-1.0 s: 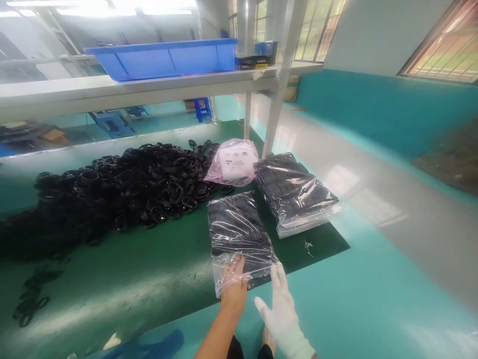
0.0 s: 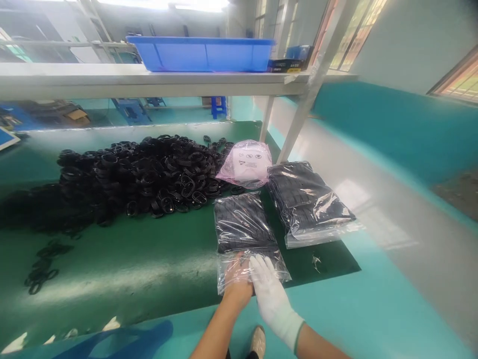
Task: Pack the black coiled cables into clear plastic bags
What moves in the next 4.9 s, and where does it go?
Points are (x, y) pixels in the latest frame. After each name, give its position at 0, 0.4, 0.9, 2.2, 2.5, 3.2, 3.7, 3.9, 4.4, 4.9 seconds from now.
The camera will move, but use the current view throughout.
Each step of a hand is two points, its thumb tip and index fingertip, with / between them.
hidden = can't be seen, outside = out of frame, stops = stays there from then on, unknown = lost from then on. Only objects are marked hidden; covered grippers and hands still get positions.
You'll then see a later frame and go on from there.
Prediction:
clear plastic bag of black cables: (247, 240) (247, 240) (245, 239) (244, 238) (240, 240) (244, 237) (238, 244) (237, 244) (234, 245) (232, 243)
left hand: (253, 271)/(254, 255) (254, 277)/(253, 255) (249, 275)/(248, 253) (251, 269)/(248, 255) (244, 276)/(243, 257) (245, 281)/(242, 260) (223, 302)/(234, 277) (221, 309)/(232, 286) (228, 314)/(241, 295) (253, 289)/(265, 275)
right hand: (265, 282)/(247, 263) (266, 281)/(251, 257) (269, 294)/(266, 268) (271, 284)/(268, 266) (263, 297)/(255, 272) (276, 283)/(255, 258) (247, 305)/(233, 277) (238, 302)/(232, 271) (257, 296)/(250, 286) (275, 283)/(274, 290)

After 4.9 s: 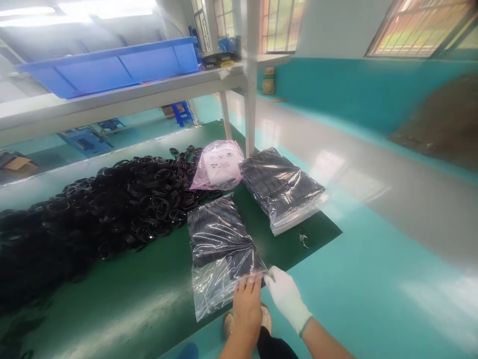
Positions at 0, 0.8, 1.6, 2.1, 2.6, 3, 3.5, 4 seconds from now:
clear plastic bag of black cables: (223, 252) (225, 253) (228, 250) (232, 249) stops
left hand: (252, 290)/(260, 272) (256, 284)/(262, 270) (244, 291)/(235, 272) (204, 350)/(213, 346) (125, 269)/(136, 261) (137, 271)/(144, 270) (115, 274)/(123, 269) (130, 300)/(138, 271)
right hand: (271, 277)/(270, 284) (269, 275)/(270, 285) (260, 286)/(239, 265) (251, 335)/(235, 326) (160, 319)/(163, 326) (154, 258)/(156, 251) (170, 253)/(161, 252) (165, 267)/(166, 249)

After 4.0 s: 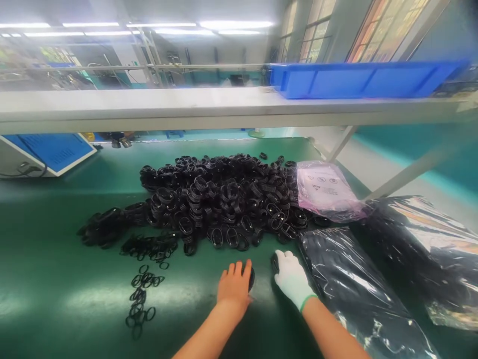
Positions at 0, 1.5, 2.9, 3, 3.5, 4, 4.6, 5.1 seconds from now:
bunch of black coiled cables: (276, 264) (266, 279) (259, 283) (258, 281) (258, 283) (253, 284) stops
left hand: (246, 295)/(250, 266) (239, 253)/(238, 253) (251, 276)/(247, 281) (252, 277)/(249, 281) (210, 246)/(217, 244) (245, 279)/(243, 284) (245, 282)/(241, 289) (242, 311)/(244, 270)
right hand: (279, 276)/(275, 254) (265, 283)/(269, 266) (261, 288)/(268, 267) (257, 289)/(270, 266) (255, 290)/(270, 267) (255, 290)/(268, 267) (252, 291)/(271, 266) (252, 292)/(273, 266)

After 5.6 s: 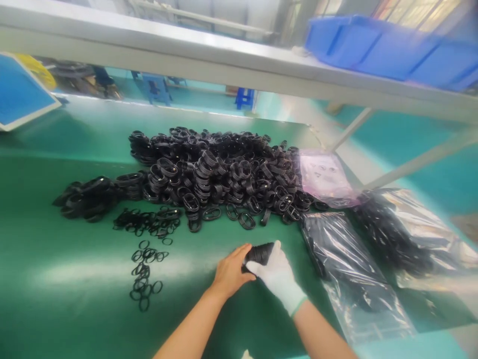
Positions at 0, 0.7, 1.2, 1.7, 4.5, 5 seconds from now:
bunch of black coiled cables: (259, 256) (256, 254) (296, 271) outside (350, 301) (351, 300)
left hand: (251, 278)/(252, 246) (243, 270)/(249, 245) (287, 289)/(289, 255) (356, 322)/(353, 316) unknown
right hand: (252, 263)/(279, 242) (249, 260)/(277, 242) (290, 282)/(308, 257) outside/(397, 331) (355, 318)/(370, 290) (360, 308)/(369, 289)

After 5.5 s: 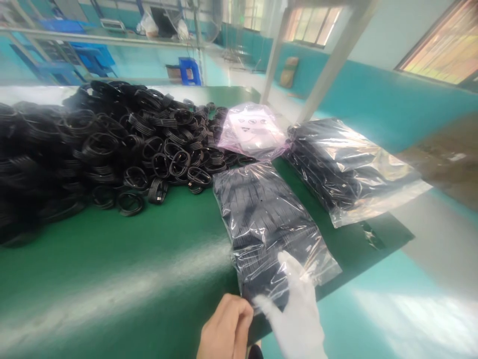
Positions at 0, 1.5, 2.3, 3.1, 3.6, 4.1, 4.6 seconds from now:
clear plastic bag of black cables: (272, 231) (274, 221) (274, 222) (281, 224) (281, 225) (270, 243) (266, 244)
left hand: (246, 308)/(250, 325) (271, 273)/(278, 245) (275, 277)/(273, 245) (254, 310)/(255, 316) (254, 320)/(261, 332) outside (225, 357)/outside
right hand: (266, 288)/(284, 255) (302, 289)/(289, 260) (304, 296)/(285, 276) (286, 314)/(266, 299) (278, 315)/(256, 299) (255, 346)/(240, 321) (248, 347)/(231, 318)

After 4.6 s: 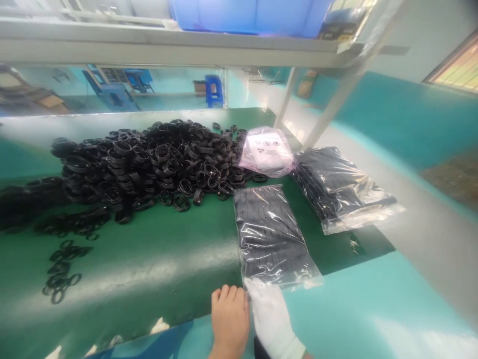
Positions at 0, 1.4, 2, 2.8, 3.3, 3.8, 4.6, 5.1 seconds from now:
clear plastic bag of black cables: (271, 237) (274, 239) (273, 237) (276, 236) (281, 239) (278, 239) (278, 236) (287, 238)
left hand: (243, 296)/(245, 304) (256, 308)/(254, 319) (304, 288)/(296, 270) (303, 279)/(306, 249) (279, 306)/(278, 300) (255, 285)/(253, 301) (257, 288)/(252, 302) (322, 245)/(322, 249)
right hand: (256, 298)/(246, 281) (294, 294)/(284, 278) (316, 270)/(314, 262) (322, 267)/(312, 262) (332, 267)/(326, 259) (312, 264)/(324, 267) (322, 265)/(329, 274) (328, 256)/(329, 264)

